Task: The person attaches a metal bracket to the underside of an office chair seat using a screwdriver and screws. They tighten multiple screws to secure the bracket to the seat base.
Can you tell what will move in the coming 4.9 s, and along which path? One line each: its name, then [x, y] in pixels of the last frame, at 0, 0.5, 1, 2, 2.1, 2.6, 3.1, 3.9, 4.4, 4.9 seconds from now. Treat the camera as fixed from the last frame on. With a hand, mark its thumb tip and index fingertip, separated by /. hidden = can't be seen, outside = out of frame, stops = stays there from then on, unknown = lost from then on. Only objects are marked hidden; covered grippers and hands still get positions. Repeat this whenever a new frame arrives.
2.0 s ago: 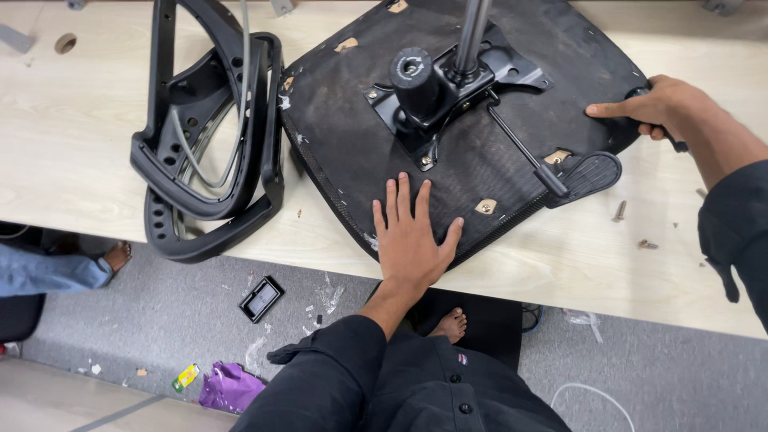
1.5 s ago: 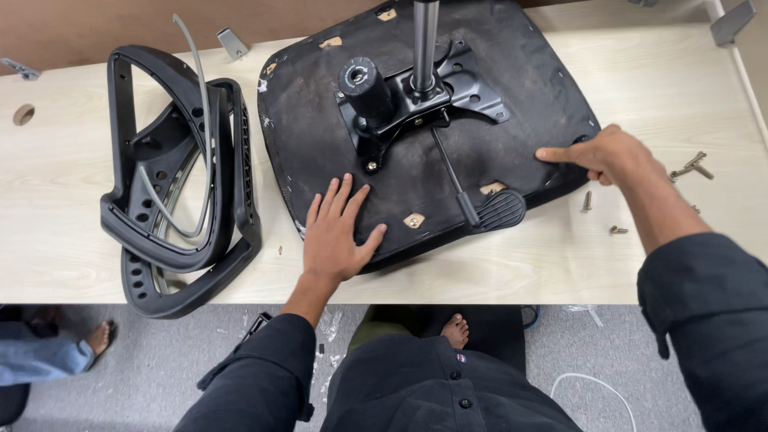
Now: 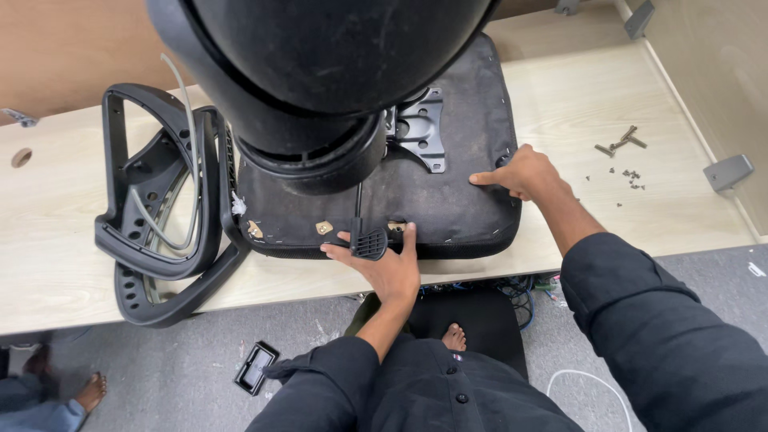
black office chair seat with bracket and wheeled base: [386, 142] [388, 135] [392, 141] [383, 141] [384, 143] [401, 136] [430, 147] [400, 138] stops
black-handled screwdriver: [510, 166] [514, 182] [505, 193] [510, 101] [512, 103] [533, 134] [593, 229] [472, 161] [469, 164] [475, 169]
left hand: [413, 226]/[338, 237] [406, 232]/[339, 209] [362, 213]/[312, 184] [416, 223]/[334, 202] [414, 224]/[334, 201] [380, 230]/[316, 176] [365, 230]/[334, 196] [353, 171]/[355, 169] stops
right hand: [473, 184]/[514, 183] [475, 196]/[516, 204] [466, 201]/[502, 209] [481, 139]/[514, 82] [483, 141]/[519, 87] [494, 168]/[550, 136] [500, 215]/[588, 176] [453, 176]/[452, 152] [447, 178]/[449, 160] [447, 176]/[453, 159]

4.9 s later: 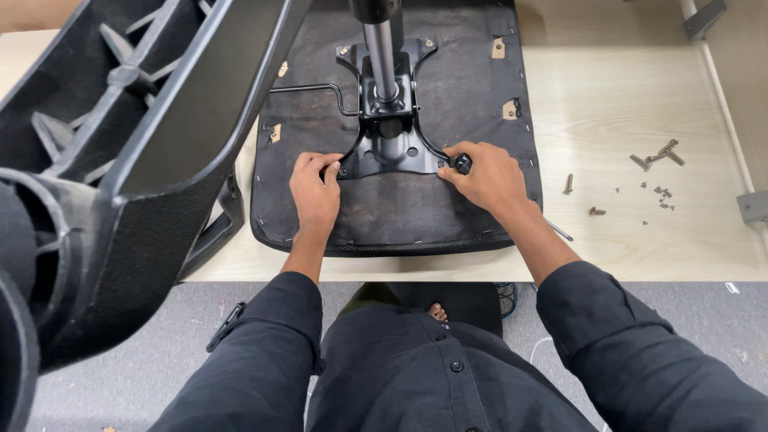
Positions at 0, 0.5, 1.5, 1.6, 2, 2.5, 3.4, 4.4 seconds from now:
black-handled screwdriver: [474, 170] [482, 176] [596, 206] [588, 200] [505, 177] [371, 163] hidden [277, 163]
short metal screw: [596, 211] [596, 211] [510, 190] [501, 188] [463, 179] [350, 164] hidden hidden
left hand: [336, 163]/[339, 157] [347, 163]/[344, 150] [559, 218]/[563, 201] [555, 210]/[556, 191] [467, 187]/[470, 171] [349, 173]/[345, 164] [316, 180]/[306, 168] [334, 173]/[330, 159]
right hand: [440, 175]/[450, 155] [448, 176]/[457, 156] [583, 208]/[591, 206] [572, 201]/[580, 198] [480, 180]/[475, 188] [344, 174]/[349, 163] [217, 209]/[244, 198] [244, 172]/[262, 167]

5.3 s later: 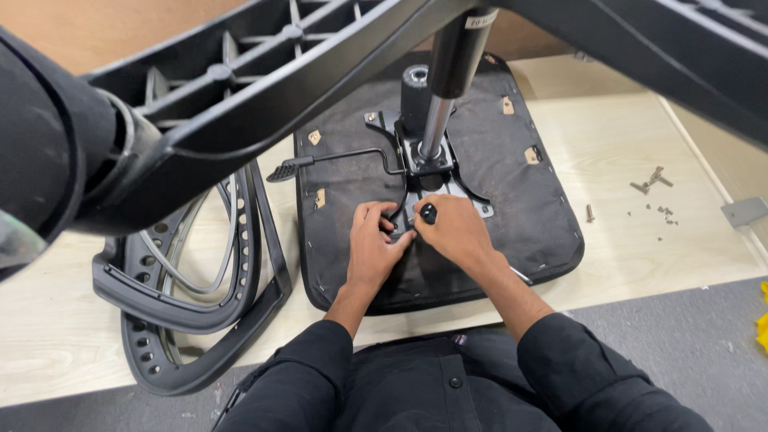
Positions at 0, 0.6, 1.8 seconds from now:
black-handled screwdriver: [442, 223] [428, 227] [427, 187]
left hand: [411, 234]/[394, 207] [401, 234]/[389, 211] [397, 228]/[391, 224]
right hand: [416, 217]/[419, 210] [402, 221]/[408, 213] [440, 132]/[425, 152]

